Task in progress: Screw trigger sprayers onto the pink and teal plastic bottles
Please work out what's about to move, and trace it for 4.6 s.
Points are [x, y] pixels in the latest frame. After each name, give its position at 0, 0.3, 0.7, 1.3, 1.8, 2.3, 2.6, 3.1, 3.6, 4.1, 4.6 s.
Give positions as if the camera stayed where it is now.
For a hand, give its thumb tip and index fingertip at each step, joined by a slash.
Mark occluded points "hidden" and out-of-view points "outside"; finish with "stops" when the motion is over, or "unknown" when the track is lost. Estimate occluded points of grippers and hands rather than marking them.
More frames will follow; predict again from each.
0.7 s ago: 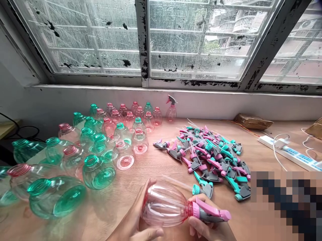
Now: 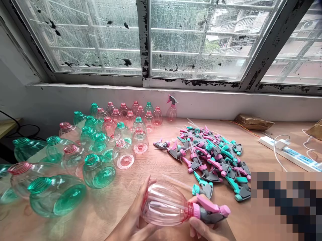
left hand: [158, 223]/[147, 177] [157, 225]/[149, 181] [161, 230]/[147, 177] [158, 229]/[147, 178] [157, 221]/[146, 177] [156, 220]/[146, 178] [158, 226]/[147, 179] [155, 229]/[147, 180] [158, 230]/[147, 179] [156, 232]/[146, 180] [160, 224]/[148, 177]

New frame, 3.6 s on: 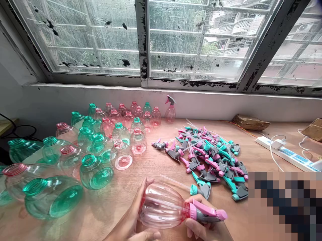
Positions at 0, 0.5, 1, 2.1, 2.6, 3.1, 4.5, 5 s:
left hand: [156, 231]/[145, 180] [154, 233]/[144, 181] [157, 225]/[146, 177] [157, 219]/[147, 178] [156, 218]/[150, 180] [158, 231]/[147, 180] stops

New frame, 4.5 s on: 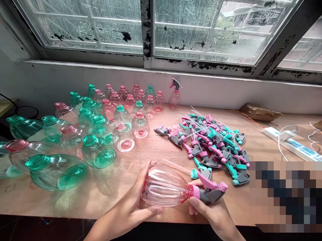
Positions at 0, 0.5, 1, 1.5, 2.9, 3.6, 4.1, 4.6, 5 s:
right hand: [190, 197]/[185, 192] [190, 198]/[184, 193] [189, 197]/[188, 205] [189, 197]/[185, 192] [189, 196]/[184, 191] [189, 194]/[184, 189] stops

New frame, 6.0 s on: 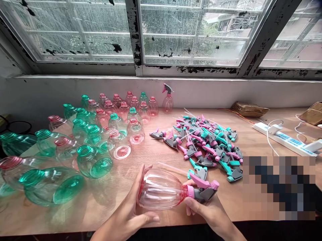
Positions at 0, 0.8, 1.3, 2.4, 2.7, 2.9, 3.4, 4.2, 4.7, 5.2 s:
pink plastic bottle: [160, 189] [160, 190] [161, 189] [160, 189] [161, 189] [161, 189] [162, 189] [160, 190] [160, 192] [159, 196]
pink and grey trigger sprayer: [203, 191] [203, 194] [203, 194] [205, 194] [206, 194] [205, 194] [206, 193] [203, 194] [203, 194] [204, 200]
left hand: [154, 209]/[142, 166] [153, 209]/[143, 167] [155, 212]/[143, 168] [154, 207]/[144, 168] [153, 207]/[144, 168] [152, 204]/[143, 167] [151, 202]/[144, 167] [153, 209]/[143, 167] [154, 211]/[143, 167] [156, 222]/[144, 167]
right hand: [185, 197]/[182, 189] [184, 198]/[182, 189] [184, 199]/[182, 193] [185, 202]/[185, 193] [186, 201]/[185, 194] [186, 200]/[185, 195] [186, 199]/[187, 207] [184, 202]/[183, 194] [183, 202]/[183, 196] [183, 205]/[183, 196]

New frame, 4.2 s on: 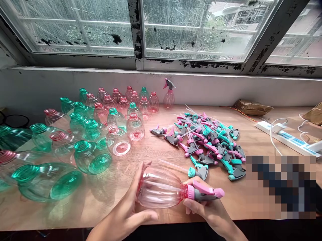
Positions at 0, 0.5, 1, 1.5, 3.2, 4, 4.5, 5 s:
pink plastic bottle: [159, 187] [159, 189] [159, 193] [160, 187] [194, 104] [182, 102] [179, 101] [178, 100]
pink and grey trigger sprayer: [204, 193] [204, 193] [205, 199] [205, 200] [219, 83] [187, 87] [180, 88] [180, 86]
left hand: [153, 207]/[142, 164] [153, 209]/[142, 164] [155, 220]/[144, 164] [155, 213]/[142, 164] [154, 205]/[137, 164] [146, 189]/[145, 163] [155, 201]/[144, 164] unknown
right hand: [184, 200]/[183, 192] [184, 200]/[183, 194] [184, 203]/[183, 194] [182, 200]/[183, 192] [210, 98]/[213, 99] unknown

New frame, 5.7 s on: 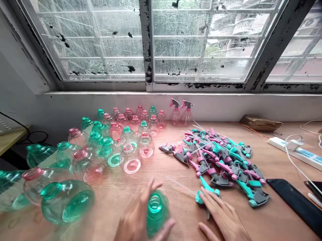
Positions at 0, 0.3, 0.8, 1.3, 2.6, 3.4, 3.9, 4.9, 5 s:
teal plastic bottle: [157, 213] [165, 203] [160, 191] [171, 198] [178, 211] [176, 208] stops
teal and grey trigger sprayer: [207, 197] [206, 206] [259, 217] hidden [220, 221] stops
left hand: [165, 214]/[151, 177] [170, 216]/[154, 180] [154, 199]/[153, 175] [158, 207]/[167, 184] [175, 233]/[162, 183] [177, 231]/[156, 181] [175, 224]/[158, 182] [177, 229]/[159, 182] [176, 225]/[158, 181]
right hand: [206, 217]/[201, 193] [205, 218]/[197, 199] [255, 216]/[246, 205] unknown

